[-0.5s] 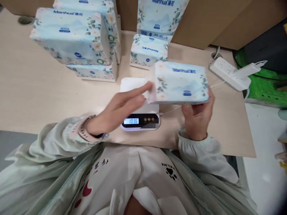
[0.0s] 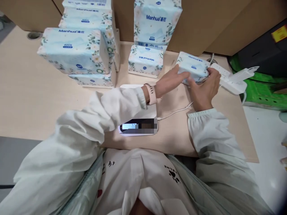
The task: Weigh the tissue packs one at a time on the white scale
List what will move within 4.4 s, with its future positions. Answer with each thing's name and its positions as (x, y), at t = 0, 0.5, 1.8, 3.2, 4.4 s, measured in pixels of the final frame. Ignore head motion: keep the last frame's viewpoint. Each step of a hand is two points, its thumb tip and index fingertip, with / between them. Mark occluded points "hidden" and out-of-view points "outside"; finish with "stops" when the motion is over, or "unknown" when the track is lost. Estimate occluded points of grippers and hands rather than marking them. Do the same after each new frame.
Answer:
blue floral Manhua tissue pack: (74, 50) (74, 50) (74, 50) (74, 50) (194, 73)
right hand: (187, 82)/(205, 70) (113, 48)/(111, 48) (180, 100)/(167, 98) (169, 102)/(163, 99) (215, 62)/(200, 64)

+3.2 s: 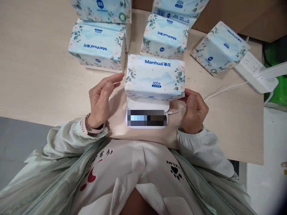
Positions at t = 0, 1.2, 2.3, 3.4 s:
blue floral Manhua tissue pack: (155, 77) (220, 61) (209, 45) (209, 45)
blue floral Manhua tissue pack: (98, 47) (98, 47) (107, 46) (156, 77)
left hand: (106, 84)/(117, 76) (205, 67)/(207, 46) (45, 49)/(76, 42) (107, 69)/(119, 72)
right hand: (189, 95)/(179, 91) (253, 48)/(229, 50) (148, 66)/(142, 43) (195, 89)/(183, 84)

